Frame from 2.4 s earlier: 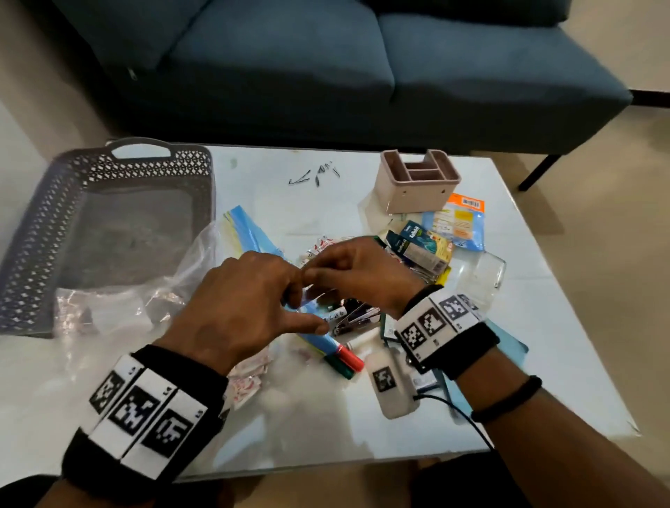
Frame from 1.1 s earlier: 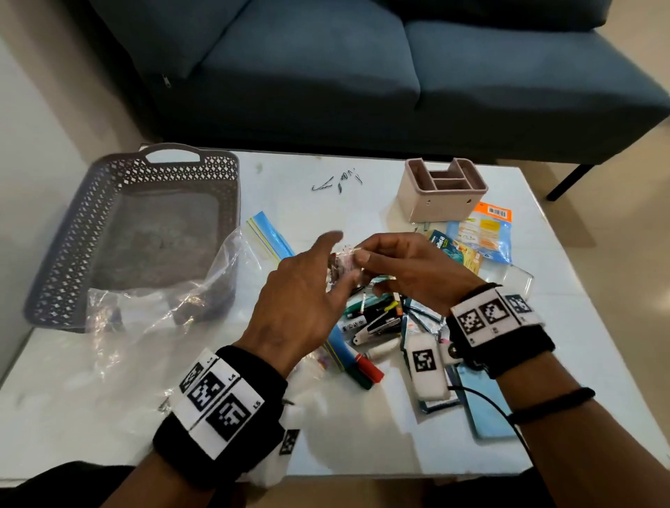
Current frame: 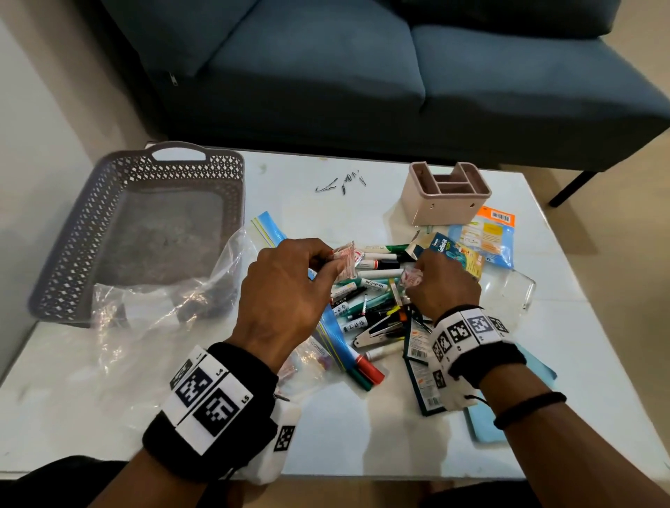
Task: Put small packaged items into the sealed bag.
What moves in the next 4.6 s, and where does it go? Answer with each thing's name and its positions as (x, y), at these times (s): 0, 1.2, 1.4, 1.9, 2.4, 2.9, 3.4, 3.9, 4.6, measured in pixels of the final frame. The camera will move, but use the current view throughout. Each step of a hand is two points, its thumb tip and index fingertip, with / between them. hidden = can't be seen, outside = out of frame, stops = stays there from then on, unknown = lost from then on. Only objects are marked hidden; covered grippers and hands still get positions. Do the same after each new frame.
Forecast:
small teal and yellow carton: (453, 255) (453, 255) (453, 255) (453, 255) (453, 255) (453, 255) (441, 252) (364, 242) (364, 242)
small red and white packet: hidden hidden (346, 258) (344, 256) (348, 255) (354, 252) (361, 254) (360, 254) (352, 250)
small whitish packet: hidden hidden hidden hidden hidden hidden hidden (448, 278) (444, 264)
left hand: (345, 258)/(337, 266) (330, 293)/(299, 309) (322, 284)/(291, 300) (329, 278)/(309, 283) (339, 271)/(324, 276) (350, 239)/(343, 241) (360, 250)/(345, 257) (362, 248)/(349, 254) (351, 246)/(340, 251)
right hand: (410, 284)/(417, 273) (319, 305)/(314, 304) (310, 324)/(303, 333) (351, 280)/(341, 265) (343, 278)/(347, 266) (376, 208)/(361, 245) (448, 282)/(460, 244) (459, 258)/(460, 244) (450, 255)/(447, 256)

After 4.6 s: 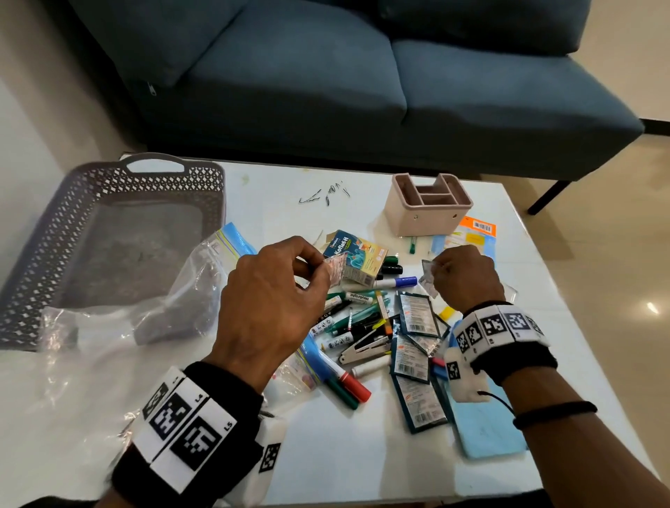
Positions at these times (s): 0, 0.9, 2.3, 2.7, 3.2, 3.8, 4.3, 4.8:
small whitish packet: (429, 275) (343, 267) hidden hidden hidden hidden hidden hidden
small red and white packet: hidden hidden (397, 257) (305, 278) hidden hidden hidden hidden
small red and white packet: hidden hidden hidden hidden hidden hidden (304, 298) (265, 331)
left hand: (335, 262)/(323, 267) (337, 298)/(303, 312) (337, 256)/(330, 259) (311, 258)/(308, 260) (318, 281)/(308, 284) (328, 313)/(308, 297) (299, 310)/(296, 297) (267, 327)/(259, 321)
right hand: (435, 267)/(432, 267) (352, 263)/(366, 255) (403, 258)/(407, 249) (352, 301)/(348, 303) (348, 321)/(354, 324) (352, 315)/(348, 308) (309, 309)/(306, 299) (255, 341)/(235, 329)

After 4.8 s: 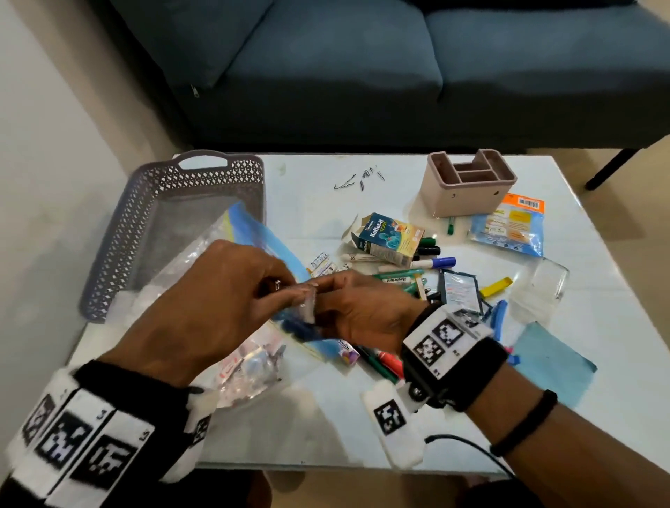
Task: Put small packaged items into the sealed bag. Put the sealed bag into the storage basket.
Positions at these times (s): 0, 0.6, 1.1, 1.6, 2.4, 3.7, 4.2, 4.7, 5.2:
clear zip bag with blue seal: (225, 314) (204, 334) (253, 299) (244, 292) (251, 324) (234, 323) hidden outside (408, 380)
dark green flat sachet: (461, 292) (461, 292) (461, 292) (461, 292) (479, 253) hidden outside hidden hidden
left hand: (308, 300)/(300, 295) (247, 283)/(246, 272) (301, 154)/(308, 222) (337, 287)/(331, 274) (476, 438)/(461, 396) (182, 147)/(200, 205) unknown
right hand: (297, 315)/(279, 303) (273, 269)/(246, 286) (341, 304)/(344, 283) (424, 264)/(436, 249) (504, 265)/(497, 257) (333, 263)/(330, 256) unknown

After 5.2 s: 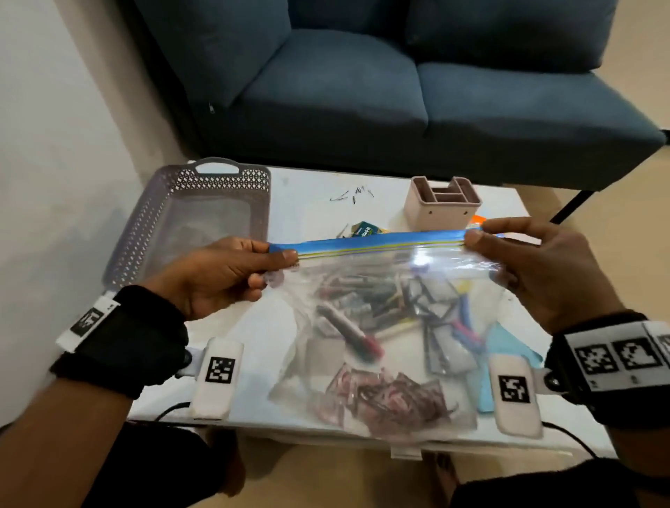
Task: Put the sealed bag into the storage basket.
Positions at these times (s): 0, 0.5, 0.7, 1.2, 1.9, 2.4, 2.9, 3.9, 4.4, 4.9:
clear zip bag with blue seal: (379, 335) (339, 328) (342, 330) (341, 336) (345, 323) (347, 338) (344, 349) (363, 325) stops
left hand: (298, 260)/(299, 266) (378, 252)/(374, 239) (375, 255)/(366, 252) (374, 260)/(368, 258) (352, 257)/(346, 258) (352, 271)/(342, 267) (359, 282)/(350, 277) (359, 245)/(356, 249) (364, 252)/(359, 258) (365, 248)/(364, 251)
right hand: (471, 234)/(478, 227) (385, 252)/(385, 242) (382, 254)/(384, 242) (378, 263)/(384, 249) (401, 256)/(406, 241) (382, 271)/(382, 253) (373, 288)/(375, 265) (382, 265)/(380, 261) (379, 262)/(381, 266) (384, 257)/(382, 259)

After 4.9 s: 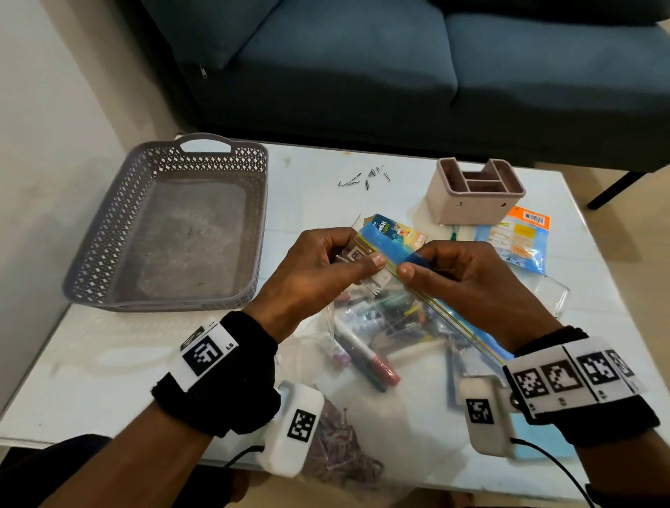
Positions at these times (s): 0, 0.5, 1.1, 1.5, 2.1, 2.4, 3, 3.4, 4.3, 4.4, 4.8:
clear zip bag with blue seal: (377, 361) (376, 353) (365, 350) (362, 346) (366, 327) (369, 319) (363, 322) (342, 340) (346, 349) stops
left hand: (380, 260)/(377, 261) (366, 238)/(367, 245) (358, 249)/(352, 240) (349, 245)/(343, 233) (315, 226)/(312, 221) (320, 224)/(301, 212) (268, 354)/(268, 331) (237, 396)/(235, 400) (287, 332)/(256, 303) (277, 330)/(258, 320) (243, 332)/(237, 340)
right hand: (404, 273)/(401, 274) (403, 279)/(407, 280) (413, 291)/(414, 295) (422, 290)/(420, 285) (453, 277)/(454, 272) (463, 267)/(462, 262) (352, 270)/(352, 234) (302, 318)/(316, 282) (397, 360)/(433, 346) (404, 378)/(420, 369) (433, 358)/(431, 350)

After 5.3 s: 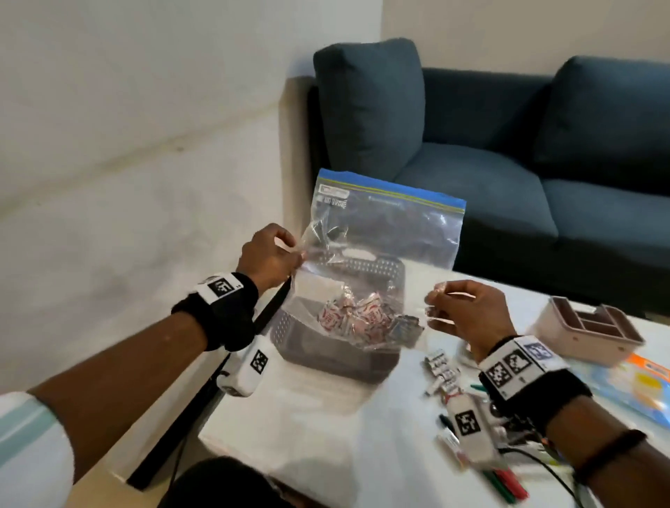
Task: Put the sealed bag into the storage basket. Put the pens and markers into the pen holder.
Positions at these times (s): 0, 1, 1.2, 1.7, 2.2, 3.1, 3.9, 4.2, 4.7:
clear zip bag with blue seal: (372, 262) (345, 340) (341, 353) (337, 354) (333, 357) stops
gray perforated storage basket: (343, 312) (346, 352) (340, 364) (336, 359) (330, 361) (339, 360) stops
pink pen holder: (586, 333) (586, 333) (586, 333) (586, 333) (586, 333) (586, 333) (567, 330) (500, 405) (421, 484)
left hand: (308, 255)/(294, 249) (320, 375)/(302, 367) (316, 352)/(318, 327) (334, 400)/(331, 364) (298, 450)/(300, 421) (544, 421)/(526, 403) (524, 345)/(513, 340) (523, 320)/(515, 343) outside/(433, 433)
right hand: (429, 298)/(435, 294) (349, 419)/(342, 367) (346, 368)/(353, 338) (347, 368)/(358, 355) (404, 486)/(406, 459) (579, 399)/(584, 385) (628, 323)/(609, 332) (610, 415)/(595, 428) (479, 476)/(481, 471)

